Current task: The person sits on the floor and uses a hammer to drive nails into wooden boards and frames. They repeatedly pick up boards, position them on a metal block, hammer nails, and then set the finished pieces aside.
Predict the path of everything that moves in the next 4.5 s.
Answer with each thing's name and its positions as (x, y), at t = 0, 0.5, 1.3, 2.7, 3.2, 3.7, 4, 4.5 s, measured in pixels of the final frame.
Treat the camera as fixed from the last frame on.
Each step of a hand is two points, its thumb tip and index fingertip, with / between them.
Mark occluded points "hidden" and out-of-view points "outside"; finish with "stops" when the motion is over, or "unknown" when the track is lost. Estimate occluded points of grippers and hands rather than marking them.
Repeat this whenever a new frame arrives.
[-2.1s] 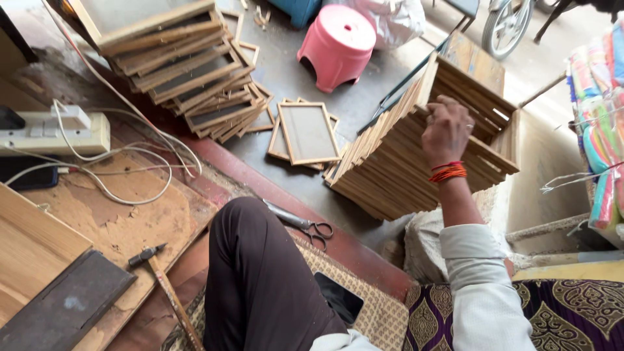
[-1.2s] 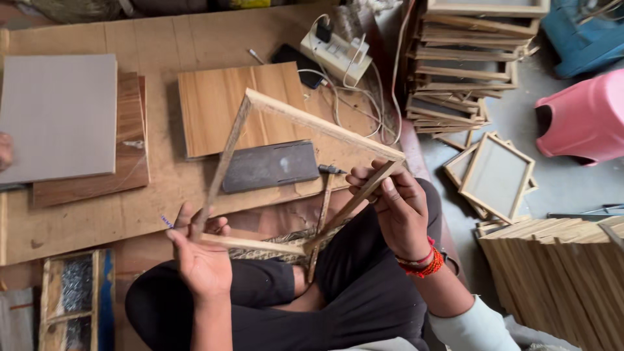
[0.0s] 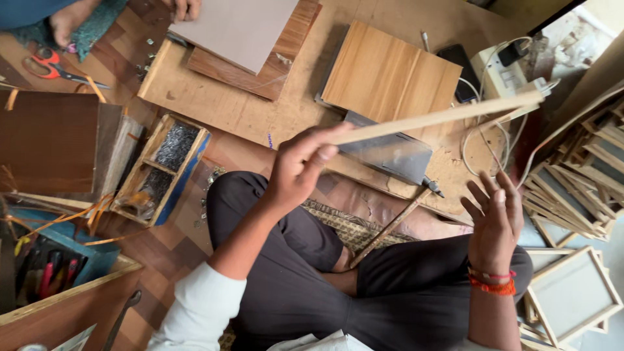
light wooden rectangular frame: (439, 127) (387, 106) (388, 108) (414, 111) hidden hidden hidden hidden
reddish-brown laminate board: (47, 142) (47, 142) (47, 142) (306, 123) (375, 109) (376, 109) (378, 109) (375, 101)
left hand: (332, 149)/(342, 130) (322, 139)/(339, 135) (92, 192)/(56, 199) (364, 208)/(357, 204) (321, 131)/(318, 108) (319, 132)/(321, 121) (319, 133)/(320, 122) (232, 131)/(230, 123)
right hand: (500, 193)/(495, 175) (427, 174)/(442, 153) (423, 170)/(430, 163) (380, 194)/(401, 160) (430, 172)/(443, 150) (429, 177)/(431, 168) (428, 174)/(431, 168) (426, 168)/(423, 162)

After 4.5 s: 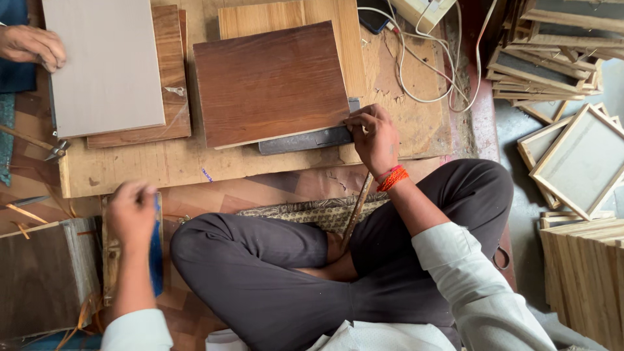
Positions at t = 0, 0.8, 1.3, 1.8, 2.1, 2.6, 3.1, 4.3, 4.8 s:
reddish-brown laminate board: (271, 85) (273, 88) (273, 88) (273, 88) (273, 88) (273, 88) (269, 95) (270, 104) (268, 99)
hammer with wooden handle: (361, 200) (369, 184) (377, 192) (389, 191) (389, 191) (408, 153) (370, 151) (397, 141) (368, 155)
left hand: (156, 185)/(150, 178) (140, 228)/(140, 218) (129, 217)/(130, 214) (128, 223)/(129, 218) (125, 210)/(124, 208) (322, 114)/(320, 115) (339, 123)/(333, 120) (325, 121)/(330, 82) (325, 122)/(329, 82)
right hand: (355, 126)/(348, 122) (345, 210)/(359, 200) (363, 219)/(368, 204) (382, 219)/(385, 204) (383, 218)/(386, 203) (405, 213)/(421, 181) (392, 200)/(390, 172) (405, 200)/(405, 177) (385, 208)/(378, 177)

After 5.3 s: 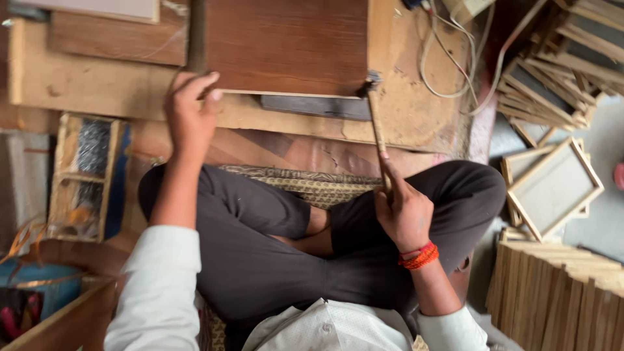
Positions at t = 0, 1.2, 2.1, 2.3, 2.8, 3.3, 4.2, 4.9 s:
reddish-brown laminate board: (286, 44) (320, 33) (320, 33) (325, 42) (326, 44) (323, 41) (322, 46) (321, 41)
hammer with wooden handle: (378, 132) (321, 118) (320, 120) (320, 119) (309, 112) (297, 117) (316, 127) (366, 124)
left hand: (221, 92)/(218, 76) (95, 140)/(89, 127) (257, 82)/(253, 80) (270, 86)/(265, 82) (274, 89)/(269, 85) (256, 85)/(258, 64) (256, 87)/(246, 44) (193, 99)/(189, 79)
right hand: (380, 190)/(385, 154) (333, 169)/(332, 136) (332, 173)/(330, 140) (333, 172)/(331, 141) (322, 169)/(323, 144) (328, 169)/(324, 145) (327, 166)/(320, 148) (376, 177)/(380, 145)

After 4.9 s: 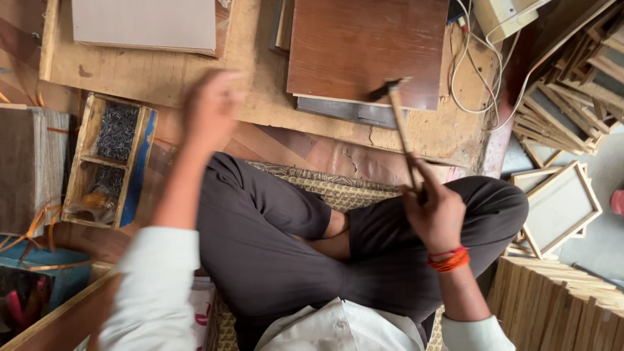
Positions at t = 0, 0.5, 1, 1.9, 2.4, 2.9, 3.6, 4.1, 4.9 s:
reddish-brown laminate board: (367, 49) (367, 49) (367, 49) (376, 51) (375, 53) (373, 62) (379, 53) (378, 50) (374, 50)
hammer with wooden handle: (403, 135) (420, 135) (418, 137) (406, 134) (395, 139) (434, 146) (377, 183) (388, 161) (344, 211)
left hand: (231, 93)/(231, 72) (130, 138)/(129, 127) (228, 86)/(230, 70) (361, 105)/(357, 102) (365, 107)/(358, 103) (357, 100)/(378, 66) (359, 102)/(380, 63) (359, 105)/(377, 63) (291, 92)/(281, 75)
right hand: (407, 187)/(416, 157) (416, 189)/(430, 157) (422, 201)/(440, 162) (415, 201)/(428, 170) (415, 210)/(422, 177) (429, 205)/(449, 185) (384, 241)/(395, 205) (390, 225)/(403, 189) (433, 111)/(429, 104)

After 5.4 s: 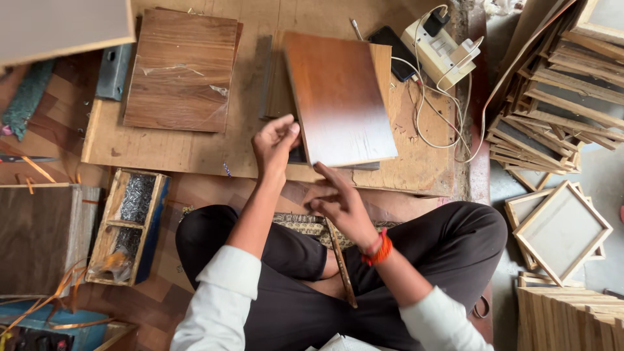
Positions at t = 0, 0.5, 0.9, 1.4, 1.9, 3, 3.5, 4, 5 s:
reddish-brown laminate board: (339, 99) (342, 96) (341, 95) (326, 94) (327, 98) (321, 110) stops
hammer with wooden handle: (338, 255) (338, 255) (338, 255) (338, 255) (338, 255) (388, 192) (388, 177) (387, 177) (385, 192)
left hand: (295, 125)/(290, 116) (149, 192)/(151, 185) (147, 207)/(147, 197) (140, 203)/(135, 203) (267, 140)/(269, 131) (357, 154)/(355, 151) (357, 153)/(354, 151) (347, 146)/(358, 130) (360, 151)/(360, 122)
right hand: (317, 203)/(317, 168) (378, 162)/(380, 149) (379, 163)/(380, 151) (358, 160)/(360, 152) (356, 160)/(359, 157) (396, 244)/(405, 214) (395, 231)/(403, 206) (400, 232)/(408, 211) (392, 242)/(402, 212)

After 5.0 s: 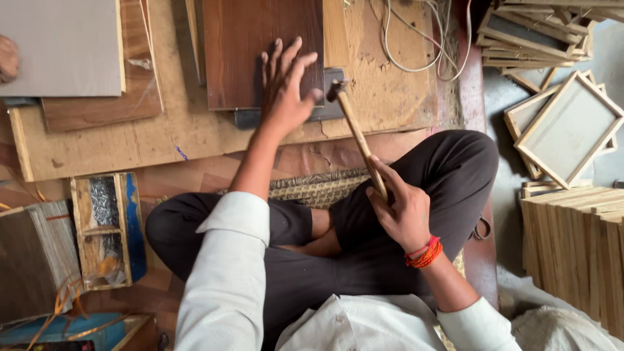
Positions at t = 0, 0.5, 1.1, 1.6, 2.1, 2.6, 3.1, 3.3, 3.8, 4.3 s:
reddish-brown laminate board: (263, 51) (261, 39) (255, 54) (255, 54) (255, 54) (261, 61) (264, 61) (261, 59) (263, 67) (261, 59)
hammer with wooden handle: (358, 137) (367, 128) (345, 124) (348, 123) (346, 123) (335, 123) (315, 118) (316, 126) (333, 125) (319, 128)
left hand: (324, 94)/(314, 59) (235, 125)/(256, 103) (116, 192)/(114, 188) (121, 210)/(118, 200) (106, 172)/(93, 164) (280, 95)/(275, 92) (282, 99)/(277, 99) (280, 98)/(276, 99) (271, 101)/(267, 72) (271, 104)/(264, 70)
right hand: (372, 191)/(376, 157) (374, 186)/(385, 153) (358, 175)/(361, 142) (359, 175)/(363, 142) (358, 177)/(360, 143) (352, 177)/(353, 147) (343, 176)/(342, 149) (348, 182)/(343, 155) (352, 177)/(352, 158) (348, 180)/(336, 148)

